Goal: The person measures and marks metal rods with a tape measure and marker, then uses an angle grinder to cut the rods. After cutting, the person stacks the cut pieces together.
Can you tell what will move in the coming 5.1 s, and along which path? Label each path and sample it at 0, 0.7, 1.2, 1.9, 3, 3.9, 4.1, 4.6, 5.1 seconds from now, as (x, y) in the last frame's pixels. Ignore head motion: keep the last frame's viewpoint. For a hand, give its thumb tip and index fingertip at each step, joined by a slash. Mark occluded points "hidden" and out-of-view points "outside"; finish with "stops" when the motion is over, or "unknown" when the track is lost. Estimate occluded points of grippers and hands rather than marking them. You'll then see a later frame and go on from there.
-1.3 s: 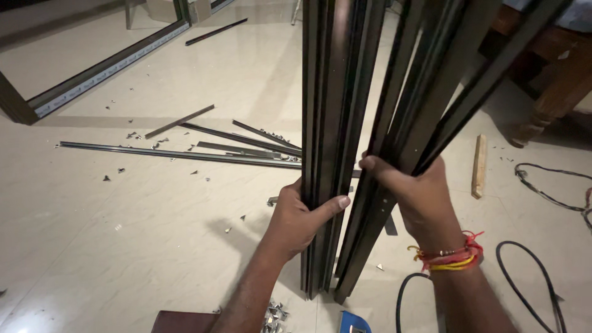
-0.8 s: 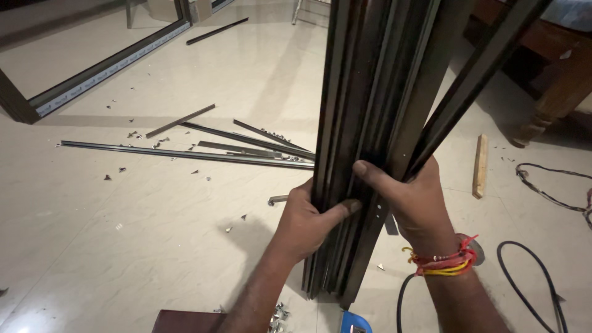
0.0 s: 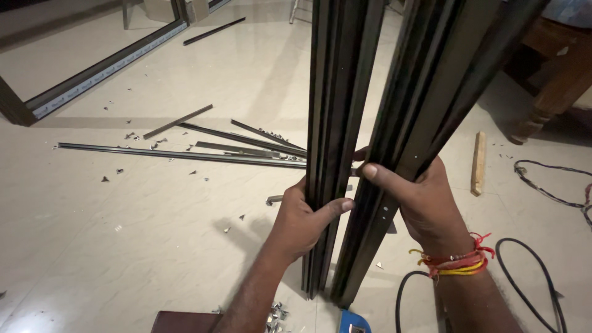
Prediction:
bundle of dark metal rods: (379, 130) (385, 130) (391, 131) (403, 130) (414, 131) (399, 131) (398, 131) (411, 131) (419, 130)
left hand: (350, 203)/(343, 187) (359, 213)/(352, 188) (352, 205)/(347, 183) (342, 194)/(347, 175) (348, 192)/(352, 177) (350, 197)/(352, 170) (354, 200)/(356, 169) (345, 191)/(342, 163) (326, 174)/(336, 161)
right hand: (369, 169)/(370, 150) (361, 175)/(366, 152) (372, 169)/(378, 151) (376, 177)/(378, 158) (379, 174)/(388, 152) (376, 174)/(375, 147) (375, 174)/(375, 147) (382, 174)/(386, 145) (387, 174)/(395, 144)

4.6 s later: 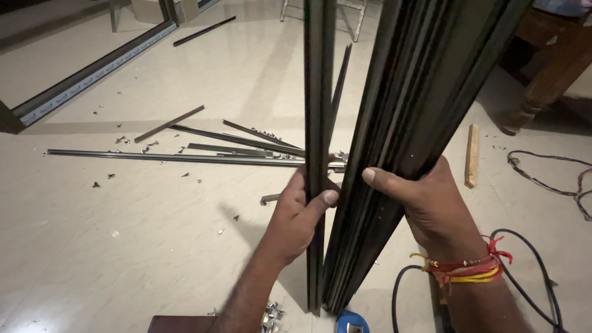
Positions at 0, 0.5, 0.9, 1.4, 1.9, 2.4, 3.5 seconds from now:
bundle of dark metal rods: (398, 130) (405, 128) (376, 131) (397, 136) (416, 126) (442, 121) (64, 115)
left hand: (334, 190)/(331, 163) (314, 175)/(324, 161) (346, 195)/(334, 165) (395, 254)/(367, 189) (391, 259)/(372, 194) (405, 285)/(375, 231) (290, 245)/(273, 232)
right hand: (369, 173)/(373, 144) (374, 173)/(382, 143) (356, 177)/(355, 153) (353, 202)/(355, 177) (352, 221)/(356, 193) (355, 255)/(352, 215) outside/(359, 265)

